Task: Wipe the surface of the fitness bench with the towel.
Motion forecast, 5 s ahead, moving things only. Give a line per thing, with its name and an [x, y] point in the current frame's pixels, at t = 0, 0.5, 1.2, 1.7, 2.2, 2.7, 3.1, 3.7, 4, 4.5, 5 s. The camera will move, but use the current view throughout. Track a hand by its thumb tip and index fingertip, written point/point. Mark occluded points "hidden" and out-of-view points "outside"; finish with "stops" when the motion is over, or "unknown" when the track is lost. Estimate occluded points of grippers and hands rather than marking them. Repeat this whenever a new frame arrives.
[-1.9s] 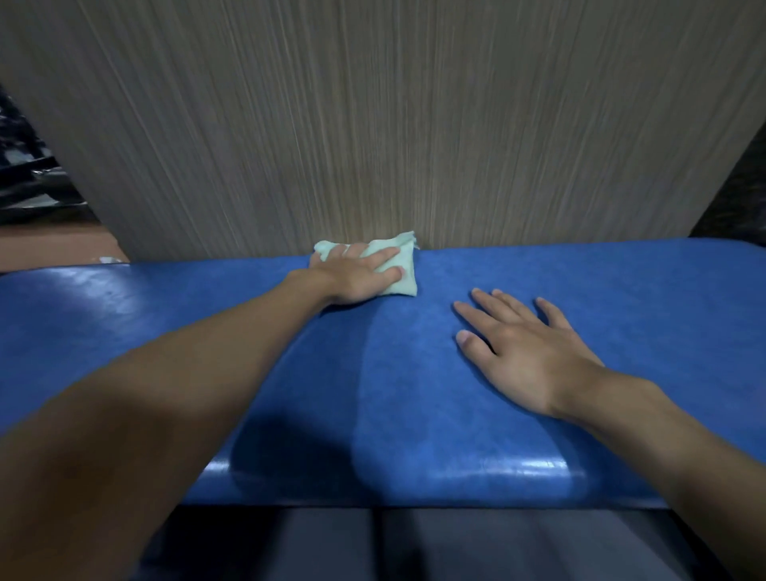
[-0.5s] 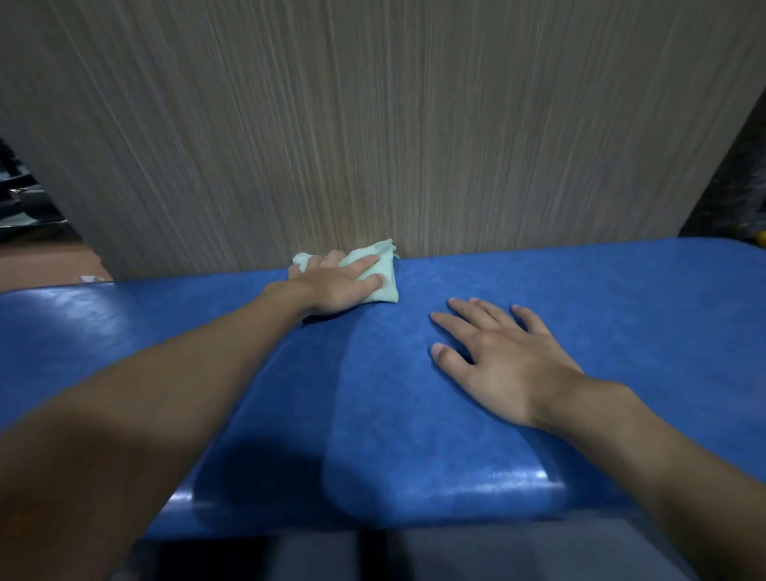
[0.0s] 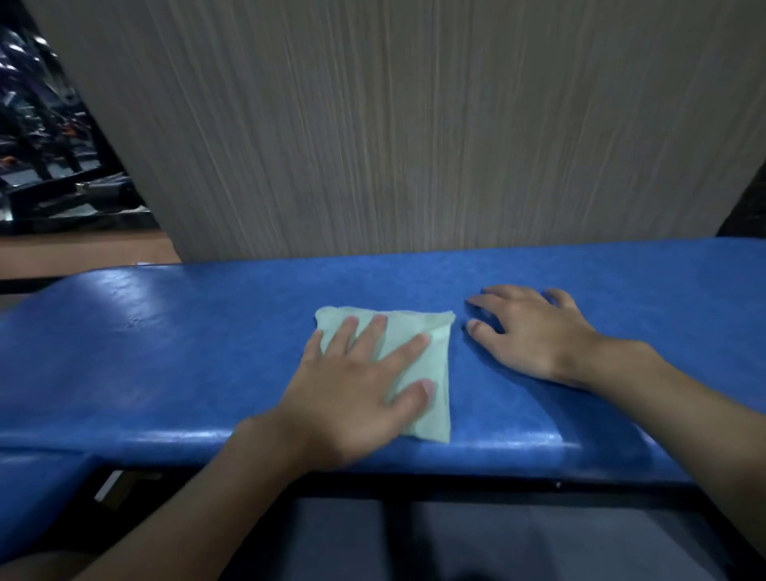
light green folded towel: [381, 369] [382, 298] [360, 367] [362, 295] [357, 303] [339, 353] [351, 267] [315, 399] [323, 357] [337, 270] [297, 377]
left hand: [426, 387]/[427, 327] [411, 304]/[410, 275] [404, 382]/[406, 325] [390, 299]/[390, 273] [390, 309]/[389, 281] [380, 363]/[381, 314] [379, 268]/[377, 252] [357, 418]/[372, 348] [364, 367]/[363, 318] [365, 272]/[364, 255] [332, 390]/[344, 329]
right hand: [468, 314]/[465, 294] [456, 314]/[452, 289] [456, 315]/[451, 292] [437, 314]/[433, 289] [436, 314]/[431, 290] [423, 314]/[418, 291] [423, 314]/[418, 289] [423, 316]/[419, 292] [406, 317]/[401, 292] stops

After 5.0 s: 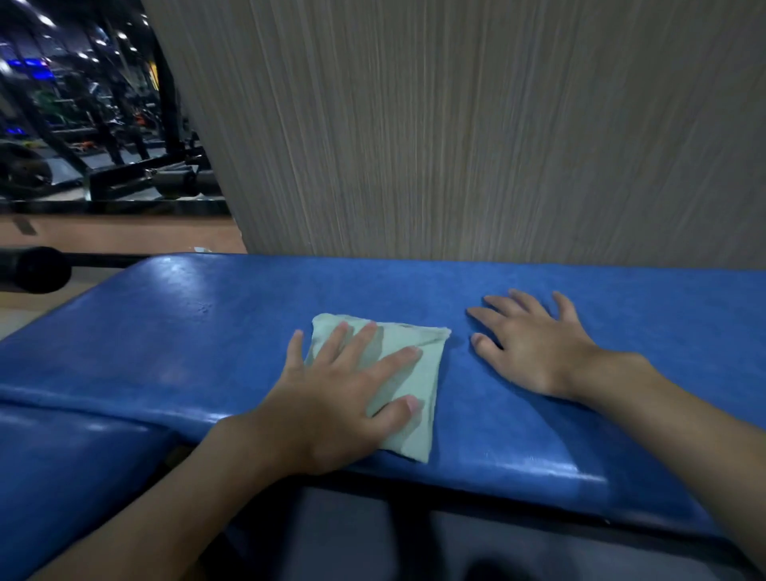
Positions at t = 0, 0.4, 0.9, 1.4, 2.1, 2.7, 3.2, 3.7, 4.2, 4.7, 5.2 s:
light green folded towel: [371, 381] [384, 317] [387, 287] [358, 382] [375, 284] [339, 362] [363, 272] [321, 364] [345, 298] [336, 301] [297, 355]
left hand: [411, 400]/[416, 337] [419, 318]/[417, 284] [421, 288]/[415, 270] [398, 398]/[408, 336] [404, 286]/[404, 266] [376, 377]/[388, 324] [392, 273]/[391, 256] [359, 383]/[372, 328] [374, 303]/[378, 276] [365, 308]/[369, 281] [330, 365]/[345, 320]
right hand: [473, 328]/[468, 304] [463, 325]/[460, 300] [464, 326]/[459, 299] [450, 322]/[449, 292] [451, 325]/[446, 298] [432, 324]/[430, 295] [432, 323]/[430, 295] [429, 325]/[430, 298] [415, 322]/[414, 294] [415, 321]/[413, 295] [389, 321]/[391, 294]

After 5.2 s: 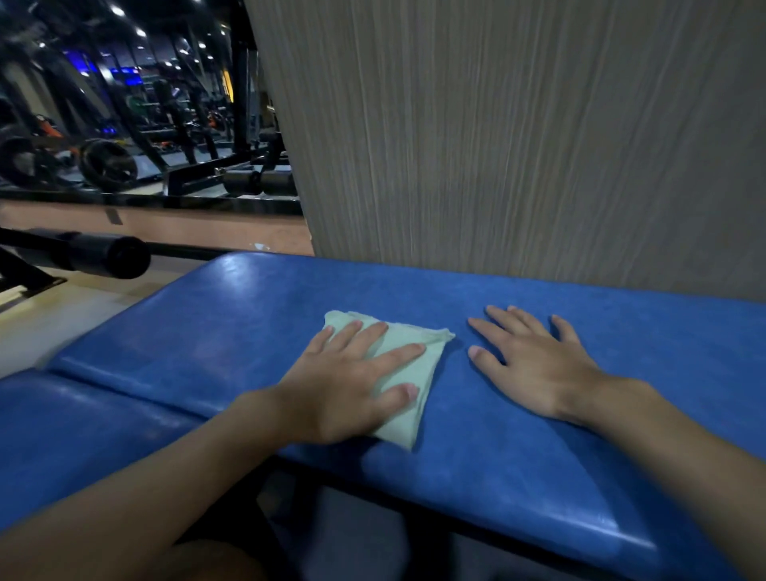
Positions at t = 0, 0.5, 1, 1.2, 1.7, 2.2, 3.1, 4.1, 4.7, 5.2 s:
light green folded towel: [373, 373] [405, 280] [348, 384] [353, 371] [387, 280] [322, 386] [361, 303] [360, 279] [283, 372] [347, 286]
left hand: [412, 389]/[422, 339] [431, 283]/[431, 267] [386, 412]/[397, 353] [385, 391]/[400, 339] [413, 287]/[416, 268] [349, 410]/[376, 355] [390, 315]/[396, 289] [384, 282]/[388, 265] [316, 386]/[339, 338] [379, 287]/[384, 266]
right hand: [470, 344]/[469, 313] [474, 343]/[470, 312] [471, 344]/[470, 316] [450, 338]/[450, 307] [451, 341]/[448, 311] [453, 341]/[452, 315] [435, 336]/[436, 307] [409, 325]/[412, 297] [402, 319]/[409, 293] [396, 323]/[400, 296]

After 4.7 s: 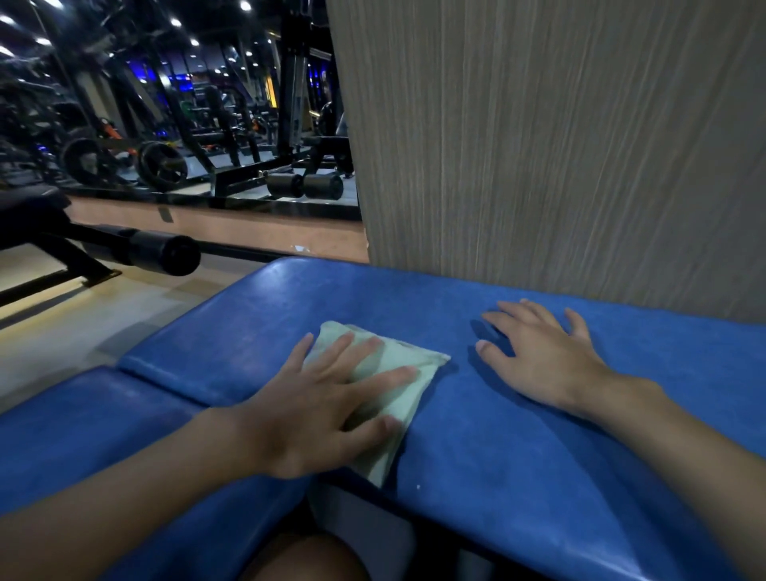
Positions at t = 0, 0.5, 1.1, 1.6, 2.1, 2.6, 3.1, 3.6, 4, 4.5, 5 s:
light green folded towel: [359, 393] [407, 298] [337, 383] [374, 311] [368, 312] [316, 367] [373, 284] [289, 376] [337, 313] [347, 300] [271, 363]
left hand: [397, 412]/[416, 359] [442, 301]/[447, 279] [380, 399]/[401, 352] [408, 314]/[416, 289] [404, 319]/[413, 292] [356, 374]/[380, 335] [403, 287]/[410, 268] [325, 383]/[352, 347] [371, 317]/[381, 290] [377, 306]/[387, 282] [306, 370]/[330, 333]
right hand: [477, 340]/[480, 311] [470, 344]/[469, 313] [465, 340]/[467, 317] [439, 338]/[440, 309] [440, 336]/[442, 310] [428, 324]/[431, 299] [424, 328]/[425, 303] [425, 326]/[426, 305] [403, 329]/[405, 302] [404, 327]/[404, 302] [376, 318]/[381, 295]

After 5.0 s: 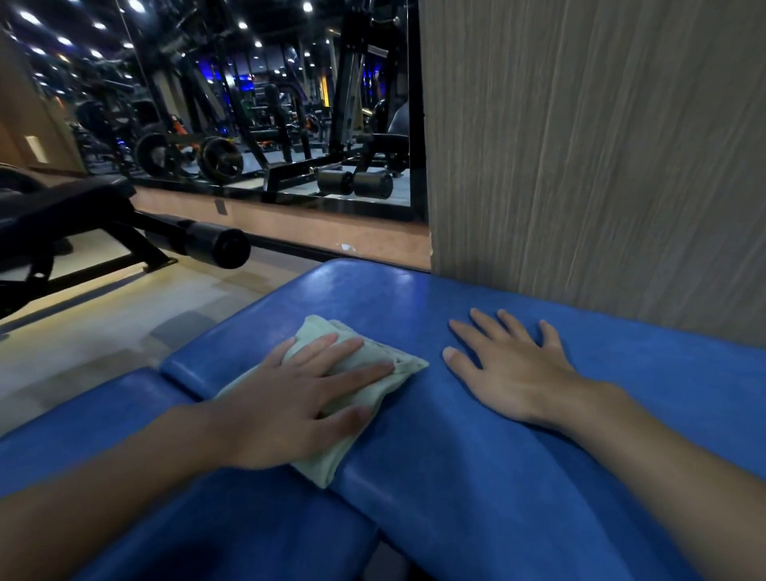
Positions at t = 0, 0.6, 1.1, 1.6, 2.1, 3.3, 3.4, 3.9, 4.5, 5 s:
light green folded towel: [324, 392] [394, 287] [289, 384] [373, 279] [288, 351] [257, 344] [248, 352] [337, 283] [402, 292] [489, 316]
left hand: [366, 405]/[394, 359] [425, 294]/[433, 272] [330, 394]/[357, 357] [401, 283]/[410, 265] [323, 364]/[349, 331] [285, 349]/[305, 321] [278, 356]/[297, 328] [367, 281]/[371, 262] [439, 292]/[441, 273] [540, 319]/[537, 294]
right hand: [447, 344]/[450, 313] [449, 346]/[450, 313] [446, 346]/[449, 316] [437, 341]/[442, 308] [437, 339]/[441, 312] [427, 342]/[435, 312] [427, 342]/[433, 315] [459, 341]/[465, 309] [539, 351]/[539, 319] [653, 374]/[641, 337]

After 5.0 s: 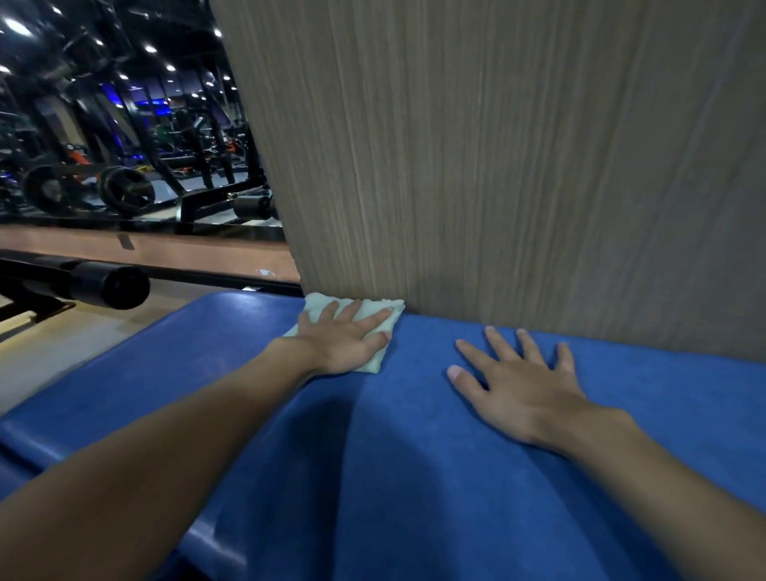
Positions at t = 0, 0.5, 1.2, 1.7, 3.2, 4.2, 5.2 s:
light green folded towel: [345, 332] [437, 346] [565, 367] [577, 366] outside outside outside
left hand: [385, 330]/[388, 306] [485, 345]/[483, 318] [543, 347]/[529, 326] [502, 363]/[497, 348] outside outside outside
right hand: [449, 367]/[456, 336] [577, 403]/[576, 361] [661, 368]/[645, 343] [523, 357]/[518, 326] outside outside outside

